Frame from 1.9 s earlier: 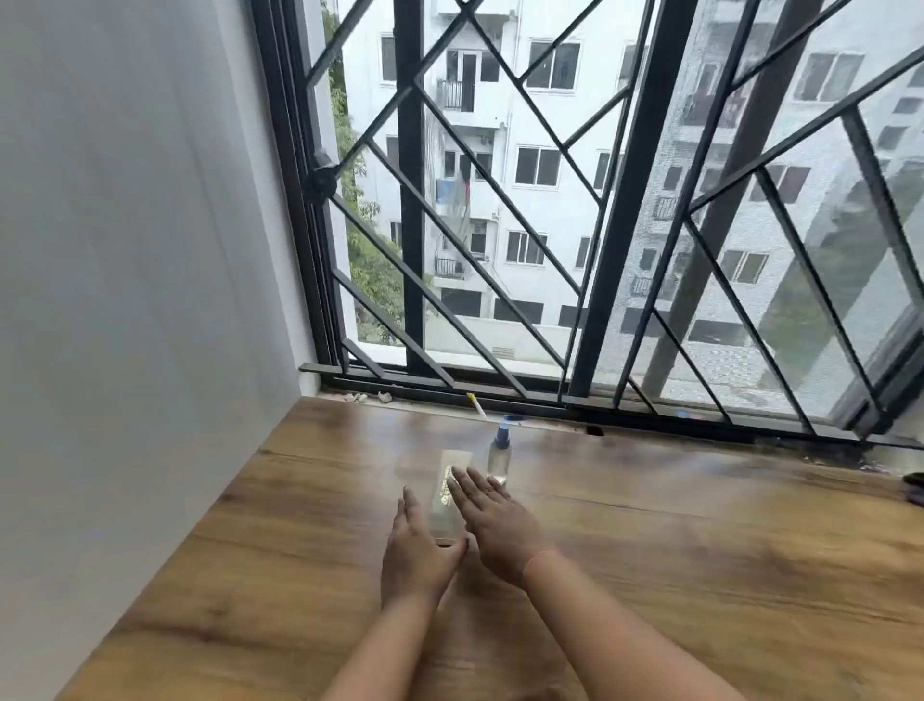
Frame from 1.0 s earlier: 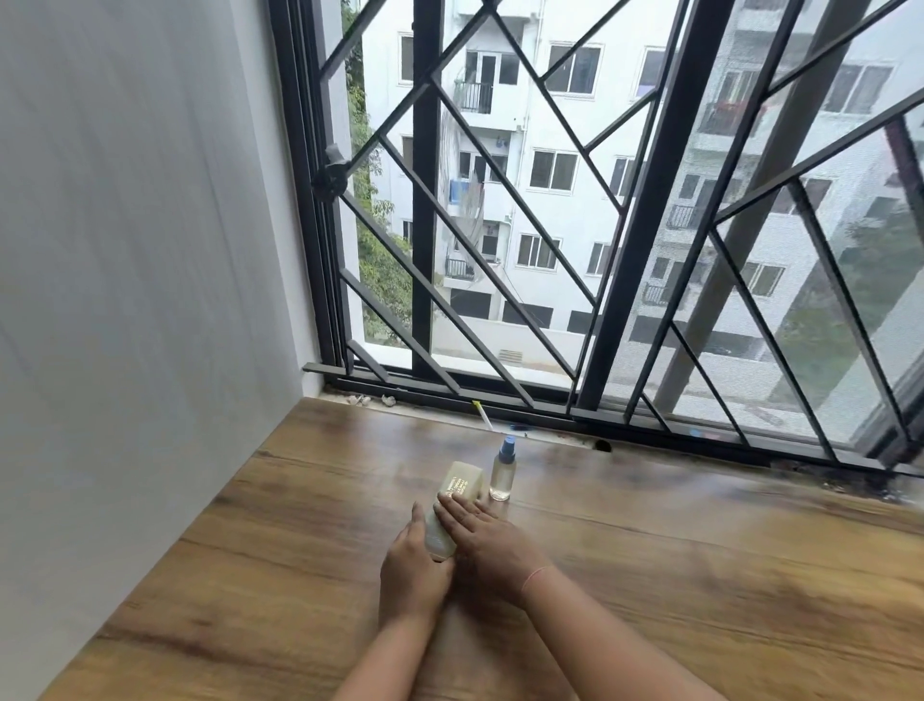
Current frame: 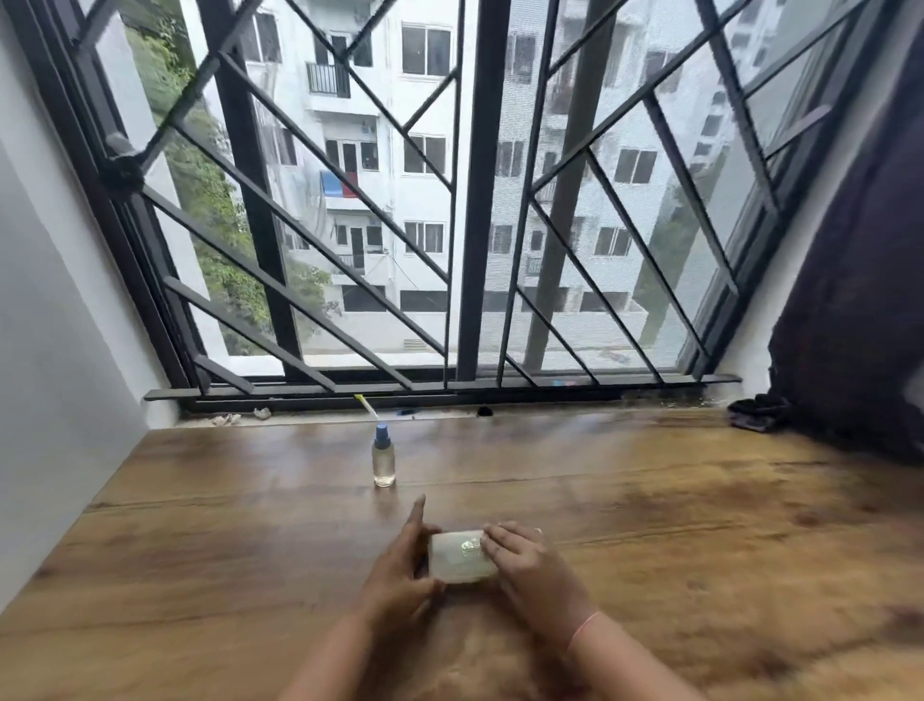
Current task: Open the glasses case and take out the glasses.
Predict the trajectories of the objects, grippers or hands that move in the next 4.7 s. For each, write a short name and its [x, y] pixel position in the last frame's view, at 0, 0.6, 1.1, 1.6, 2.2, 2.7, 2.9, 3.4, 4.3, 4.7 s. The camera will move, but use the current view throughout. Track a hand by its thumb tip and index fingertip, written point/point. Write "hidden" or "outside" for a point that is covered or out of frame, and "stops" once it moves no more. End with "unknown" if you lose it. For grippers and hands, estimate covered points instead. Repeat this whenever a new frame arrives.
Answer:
pale green cleaning cloth: hidden hidden [476, 547] [476, 547] [463, 549] [464, 545] [467, 536] [468, 525] stops
right hand: [503, 605]/[488, 566] [493, 561]/[487, 527] [494, 506]/[491, 510] [491, 499]/[492, 498] [478, 572]/[476, 555] [497, 580]/[493, 574] [493, 555]/[493, 562] [496, 551]/[495, 562] [502, 595]/[502, 583] [505, 585]/[505, 574]

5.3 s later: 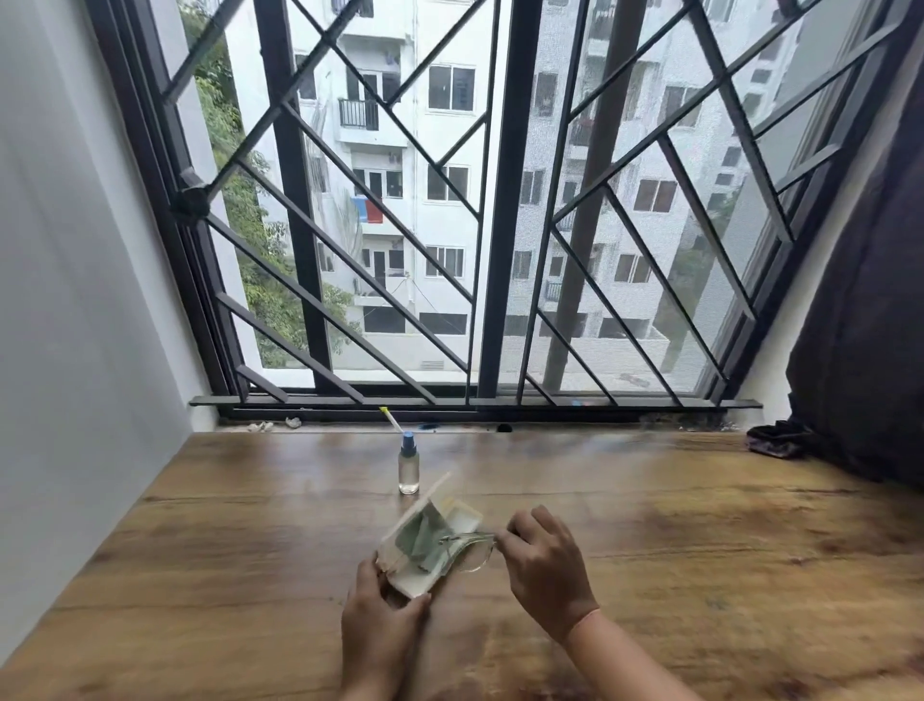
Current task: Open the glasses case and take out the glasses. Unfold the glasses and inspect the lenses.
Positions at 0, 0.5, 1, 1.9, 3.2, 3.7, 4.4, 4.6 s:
translucent cream glasses case: [426, 541] [341, 552] stops
clear-framed glasses: [479, 546] [456, 556] [479, 551] [544, 558] [550, 562] [561, 573] [556, 566] [549, 562]
left hand: [429, 600]/[384, 552] [358, 613]/[309, 585] [364, 616]/[315, 582] [502, 549]/[499, 528] [485, 545]/[484, 538] [489, 522]/[485, 527] [455, 509]/[462, 492] [451, 511]/[460, 489]
right hand: [508, 549]/[507, 553] [492, 550]/[489, 552] [502, 548]/[502, 548] [522, 539]/[523, 528] [549, 533]/[537, 525] [562, 547]/[548, 548] [563, 539]/[553, 535] [564, 532]/[550, 526]

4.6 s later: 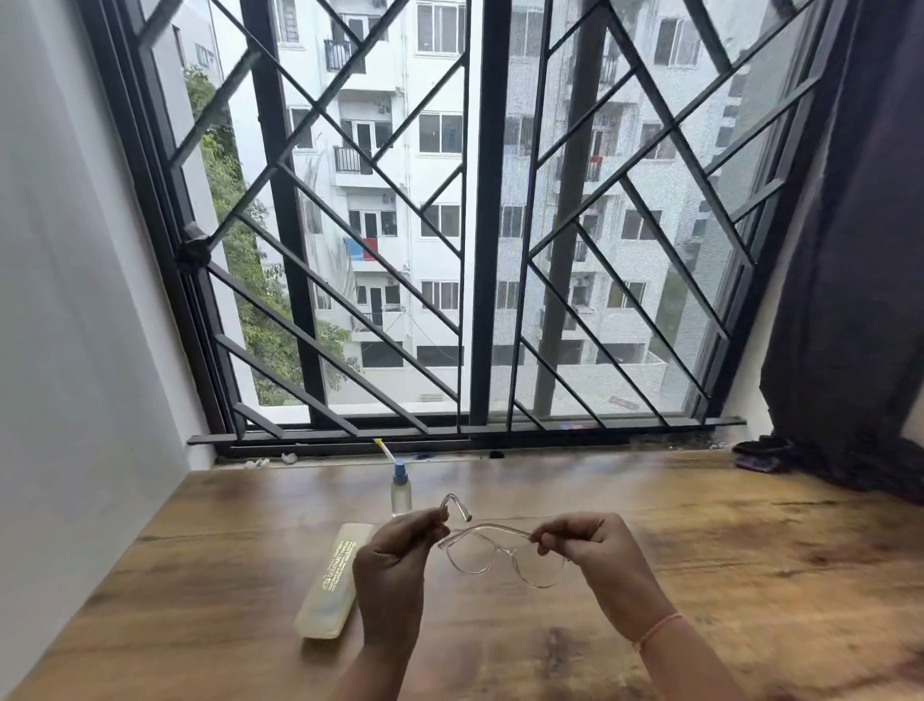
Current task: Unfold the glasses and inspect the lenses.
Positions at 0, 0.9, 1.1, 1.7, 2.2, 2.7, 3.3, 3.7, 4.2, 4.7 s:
clear-framed glasses: [502, 554] [496, 540] [500, 531] [515, 529] [515, 529] [506, 514] [477, 502] [476, 501] [495, 478] [491, 491]
left hand: [439, 532]/[444, 509] [428, 524]/[426, 501] [435, 529]/[422, 505] [505, 550]/[513, 540] [511, 541]/[514, 548] [518, 511]/[518, 514] [491, 507]/[482, 492] [493, 502]/[484, 488] [477, 524]/[478, 502] [420, 489]/[416, 467]
right hand: [548, 549]/[534, 542] [565, 511]/[565, 495] [567, 507]/[565, 491] [563, 513]/[562, 499] [540, 514]/[536, 506] [527, 483]/[511, 460] [555, 520]/[536, 487] [545, 507]/[539, 488] [575, 480]/[564, 469] [571, 482]/[556, 469]

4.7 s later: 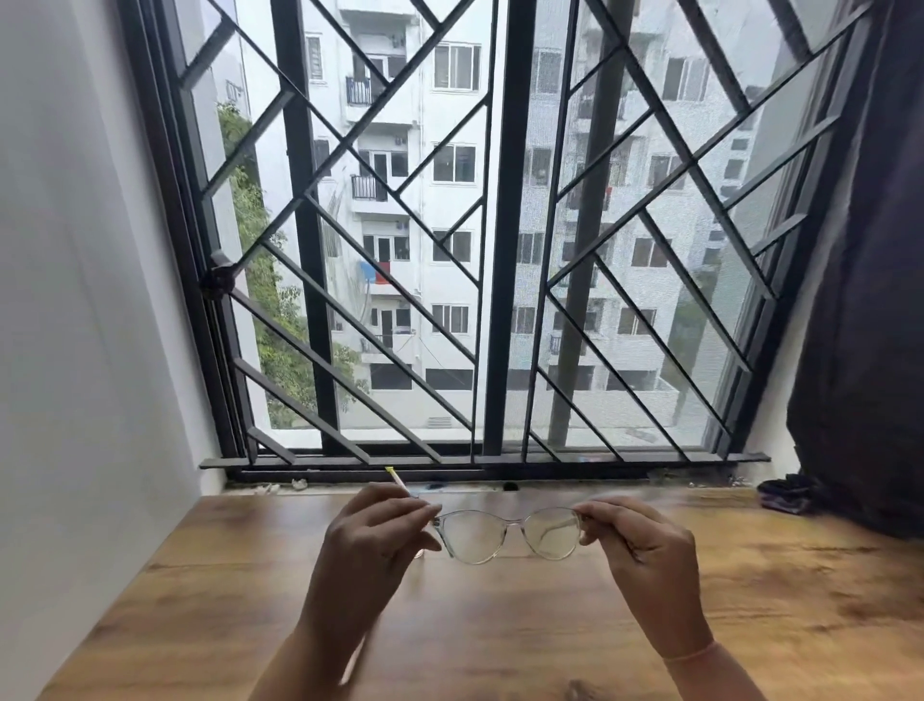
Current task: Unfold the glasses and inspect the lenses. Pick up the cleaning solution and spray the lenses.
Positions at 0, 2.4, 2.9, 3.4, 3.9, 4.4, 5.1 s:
clear-framed glasses: [513, 532] hidden hidden [485, 521] [504, 522] [517, 527] [523, 520]
clear spray bottle with blue nozzle: [415, 526] [415, 526] [481, 530] [546, 534] [622, 593] [663, 608] [611, 580]

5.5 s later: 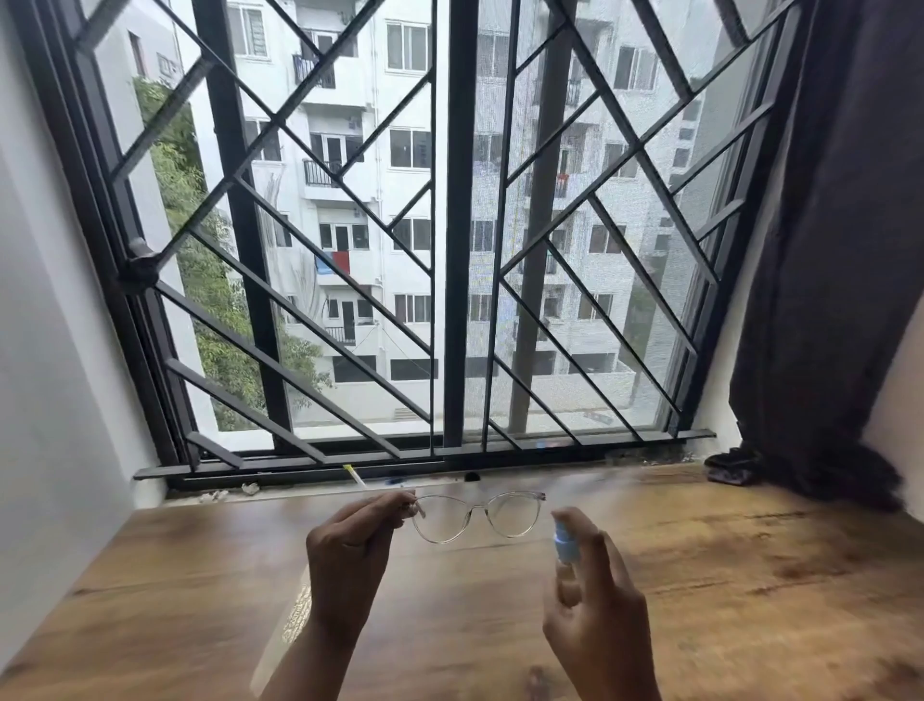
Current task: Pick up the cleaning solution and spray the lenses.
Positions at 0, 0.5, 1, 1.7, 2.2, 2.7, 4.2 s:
clear-framed glasses: [476, 515] [486, 519] [477, 514] [478, 523] [478, 525] [447, 516] [493, 497]
clear spray bottle with blue nozzle: [569, 572] [473, 586] [565, 570] [492, 579] [531, 562] [459, 506] [590, 458]
left hand: [400, 509]/[406, 482] [410, 511]/[418, 494] [397, 510]/[402, 486] [401, 514]/[407, 493] [403, 516]/[409, 501] [423, 502]/[436, 495] [431, 547]/[438, 519]
right hand: [563, 606]/[549, 505] [479, 619]/[454, 525] [565, 610]/[550, 504] [505, 582]/[475, 507] [512, 575]/[508, 487] [433, 541]/[424, 446] [542, 464]/[584, 382]

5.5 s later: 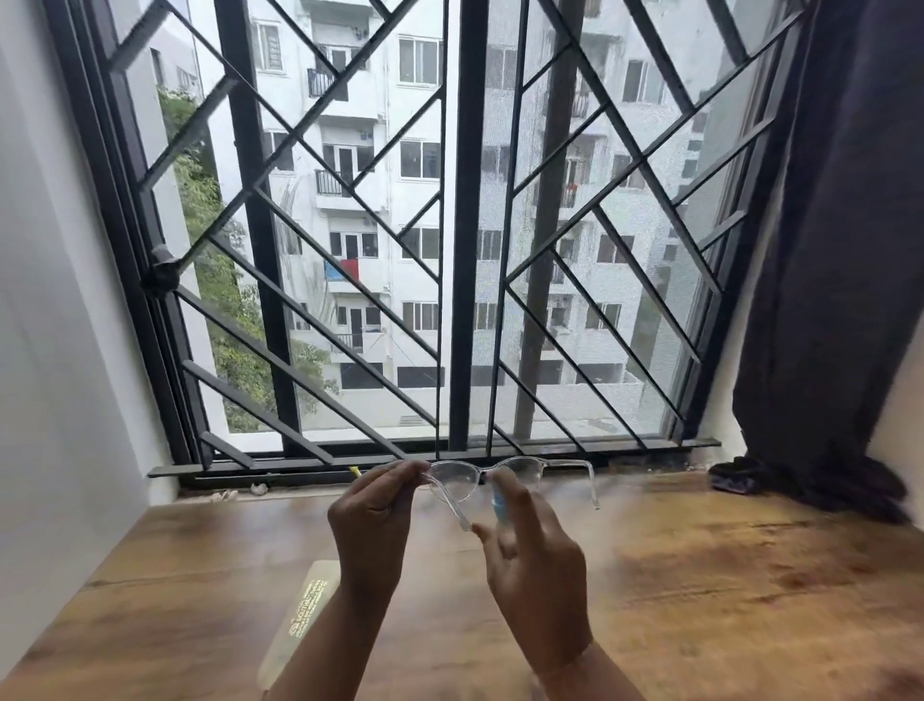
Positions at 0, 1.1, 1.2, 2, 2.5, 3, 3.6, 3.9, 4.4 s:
clear-framed glasses: [487, 473] [474, 473] [477, 474] [475, 479] [471, 476] [467, 480] [451, 487] [442, 496] [439, 493]
clear spray bottle with blue nozzle: [504, 522] [514, 535] [490, 538] [530, 532] [560, 542] [583, 551] [502, 535] [489, 534] [489, 531]
left hand: [414, 477]/[417, 463] [399, 469]/[405, 454] [403, 469]/[408, 457] [401, 473]/[405, 458] [397, 471]/[403, 456] [397, 472]/[401, 455] [382, 488]/[383, 470] [373, 499]/[374, 481] [373, 494]/[374, 477]
right hand: [468, 536]/[488, 470] [473, 542]/[498, 477] [453, 548]/[470, 483] [490, 526]/[521, 480] [516, 528]/[550, 490] [565, 566]/[585, 499] [481, 557]/[498, 531] [483, 542]/[490, 524] [472, 552]/[489, 518]

